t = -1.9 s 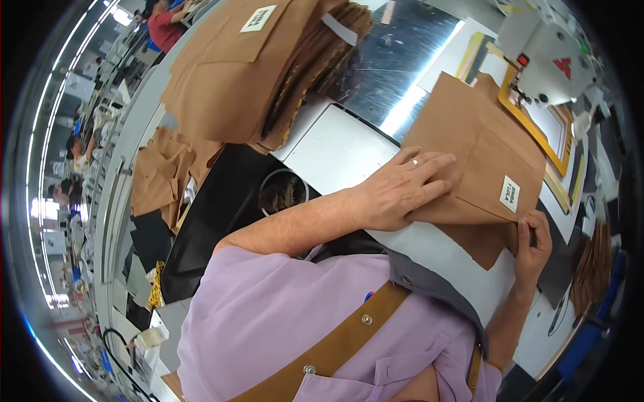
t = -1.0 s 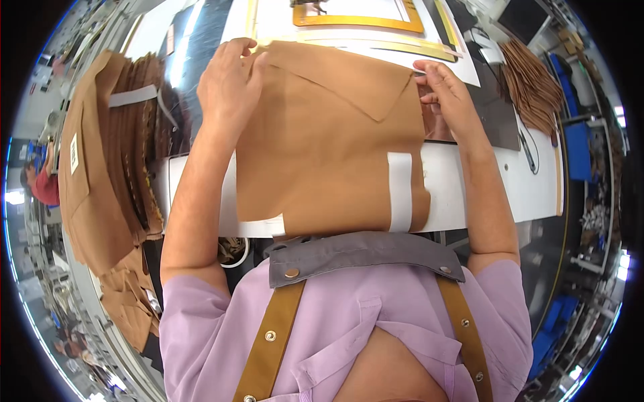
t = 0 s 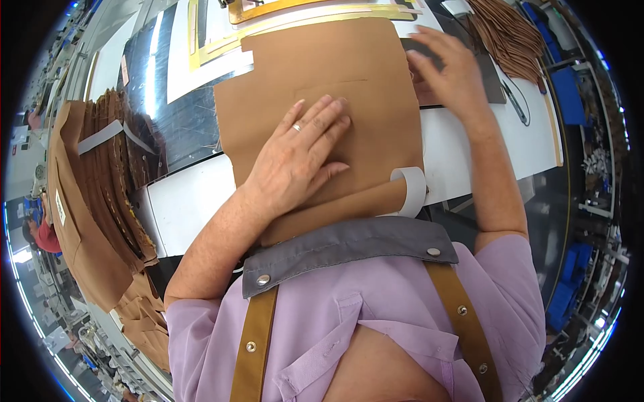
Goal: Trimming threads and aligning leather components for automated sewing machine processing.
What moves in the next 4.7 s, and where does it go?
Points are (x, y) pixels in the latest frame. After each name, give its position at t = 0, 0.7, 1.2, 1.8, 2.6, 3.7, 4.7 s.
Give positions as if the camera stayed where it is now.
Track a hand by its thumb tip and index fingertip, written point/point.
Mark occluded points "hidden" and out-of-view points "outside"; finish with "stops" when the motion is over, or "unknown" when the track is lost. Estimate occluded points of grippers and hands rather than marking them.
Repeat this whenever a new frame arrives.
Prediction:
brown fabric bag panel with white tag: (322, 126) (340, 111) (329, 119) (322, 122) hidden (313, 111) (317, 109)
metal thread snips on cord: (514, 104) (515, 92) (525, 110) (320, 80) (315, 81) (312, 83) (327, 83)
left hand: (341, 170)/(351, 123) (344, 157)/(337, 101) (355, 155)/(340, 99) (358, 160)/(338, 103) unknown
right hand: (410, 58)/(410, 38) (510, 83)/(511, 82) (519, 110)/(520, 102) (325, 88)/(319, 74) (326, 90)/(320, 75) (330, 93)/(322, 81) (338, 95)/(331, 78)

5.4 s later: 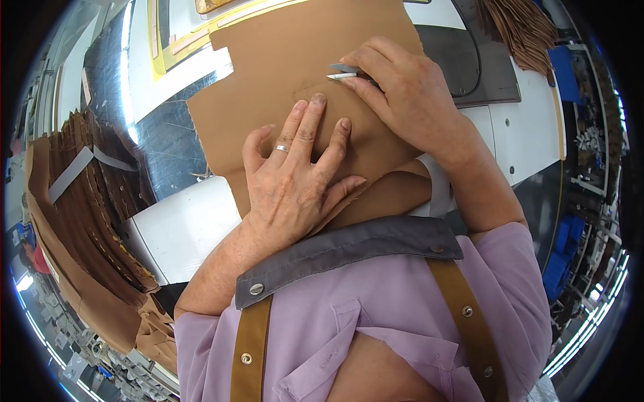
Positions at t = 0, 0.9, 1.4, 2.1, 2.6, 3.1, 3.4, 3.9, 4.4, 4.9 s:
brown fabric bag panel with white tag: (320, 106) (321, 102) (324, 101) (325, 99) (327, 98) (326, 98) (329, 97) stops
metal thread snips on cord: (350, 72) (336, 77) (362, 80) (349, 79) (376, 79) (373, 80) (363, 79) (385, 76) (384, 77) (374, 76)
left hand: (357, 182)/(344, 123) (354, 179)/(344, 115) (354, 178)/(343, 114) (352, 178)/(353, 111) (350, 178)/(347, 113) (353, 179)/(355, 111) stops
right hand: (355, 81)/(350, 66) (351, 91)/(349, 78) (359, 91)/(363, 72) (361, 90)/(361, 78) (375, 85)/(375, 68) (368, 91)/(375, 73) (369, 88)/(373, 77) (382, 82)/(386, 67) (380, 86)/(384, 69) (376, 84)/(382, 74)

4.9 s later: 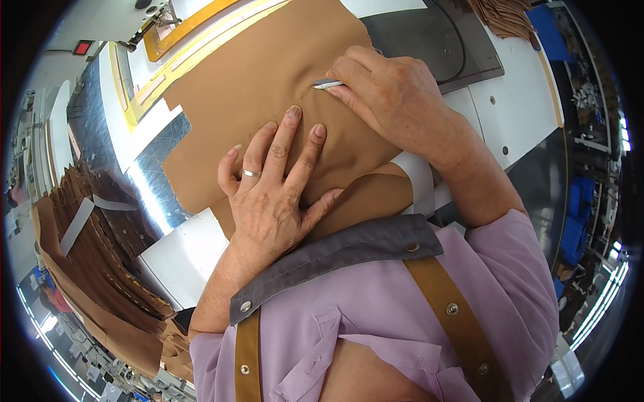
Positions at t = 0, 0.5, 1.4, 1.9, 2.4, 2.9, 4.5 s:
brown fabric bag panel with white tag: (294, 111) (291, 113) (290, 115) (293, 121) (226, 164) (220, 157) (318, 128)
metal thread snips on cord: (333, 83) (325, 81) (342, 80) (363, 58) (392, 67) (302, 174) (382, 48)
left hand: (326, 192)/(320, 129) (328, 192)/(317, 134) (363, 181)/(338, 112) (363, 181)/(334, 105) (211, 117)/(177, 106) (233, 96)/(180, 108) (275, 166)/(242, 147)
right hand: (336, 91)/(341, 80) (330, 86)/(338, 76) (345, 90)/(343, 72) (339, 69)/(350, 47) (352, 72)/(361, 38) (308, 174)/(294, 154) (367, 57)/(351, 27)

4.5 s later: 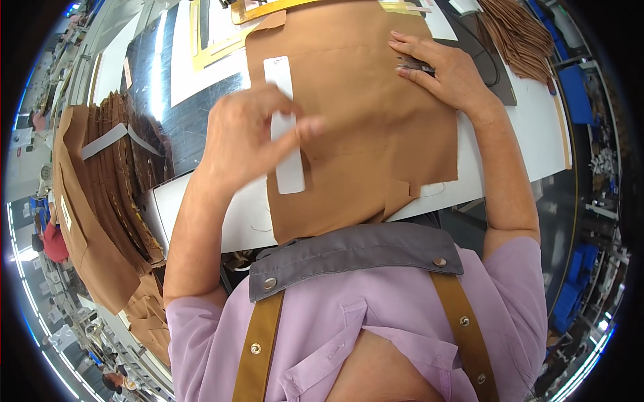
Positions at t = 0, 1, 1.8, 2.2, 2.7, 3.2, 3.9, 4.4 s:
brown fabric bag panel with white tag: (352, 121) (363, 105) stops
metal thread snips on cord: (416, 66) (324, 72) (321, 75) (318, 75) (319, 76) (312, 76) (327, 75) (324, 75)
left hand: (314, 130)/(290, 111) (356, 148)/(332, 88) (356, 150)/(334, 89) (356, 151)/(336, 90) (353, 149)/(335, 91) (354, 149)/(336, 91) (347, 145)/(335, 93) (349, 146)/(336, 93)
right hand: (403, 71)/(395, 45) (335, 78)/(326, 65) (335, 81)/(325, 67) (339, 85)/(331, 74) (337, 80)/(334, 72) (333, 80)/(331, 74) (337, 83)/(333, 68) (336, 81)/(331, 68)

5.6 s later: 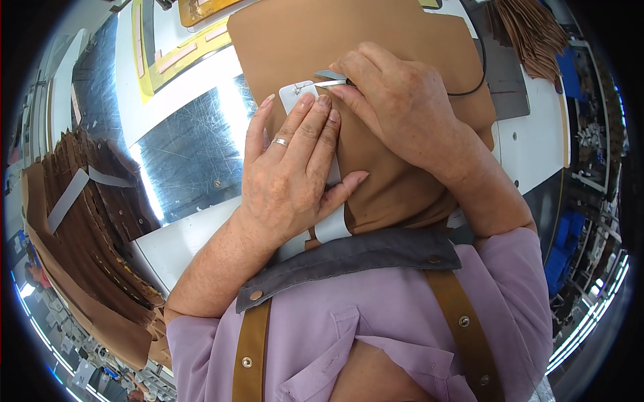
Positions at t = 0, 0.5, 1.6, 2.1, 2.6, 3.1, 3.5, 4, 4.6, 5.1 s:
metal thread snips on cord: (337, 79) (337, 72) (341, 79) (386, 70) (366, 78) (355, 77) (395, 66) (379, 78) (365, 77) (393, 76)
left hand: (350, 172)/(334, 112) (350, 173)/(334, 117) (353, 175)/(344, 109) (357, 179)/(336, 119) (361, 183)/(354, 109) (359, 180)/(354, 107) (359, 182)/(350, 115) (362, 186)/(363, 112) (359, 185)/(363, 114) (357, 187)/(361, 117)
right hand: (346, 93)/(343, 71) (343, 83)/(348, 69) (354, 91)/(364, 86) (387, 78)/(388, 61) (371, 91)/(372, 71) (361, 87)/(373, 81) (391, 76)/(397, 58) (373, 92)/(384, 69) (370, 86)/(381, 77) (382, 85)/(394, 67)

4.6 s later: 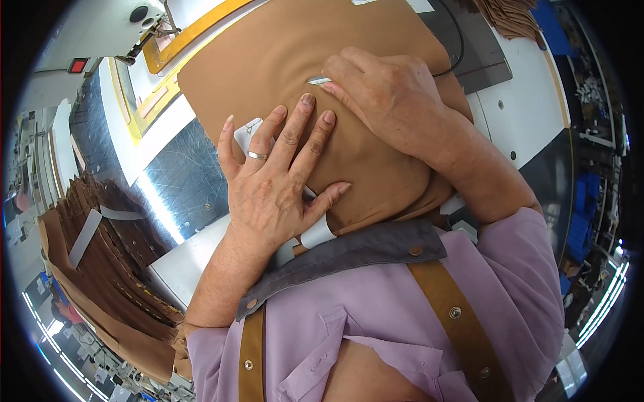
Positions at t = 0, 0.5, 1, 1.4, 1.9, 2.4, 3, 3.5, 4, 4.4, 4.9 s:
metal thread snips on cord: (323, 80) (347, 73) (342, 75) (328, 80) (360, 65) (354, 72) (343, 66) (365, 67) (364, 68) (356, 65) (342, 61)
left hand: (341, 185)/(329, 117) (340, 188)/(328, 120) (341, 187)/(330, 119) (340, 189)/(330, 119) (338, 190)/(328, 124) (335, 191)/(326, 124) (337, 192)/(327, 128) stops
right hand: (330, 89)/(338, 76) (339, 85)/(347, 64) (340, 89)/(346, 66) (342, 88)/(348, 78) (353, 73)/(359, 57) (349, 79)/(357, 64) (344, 73)/(356, 61) (357, 77)/(367, 60) (357, 78)/(367, 60) (351, 74)/(361, 58) (342, 74)/(348, 56)

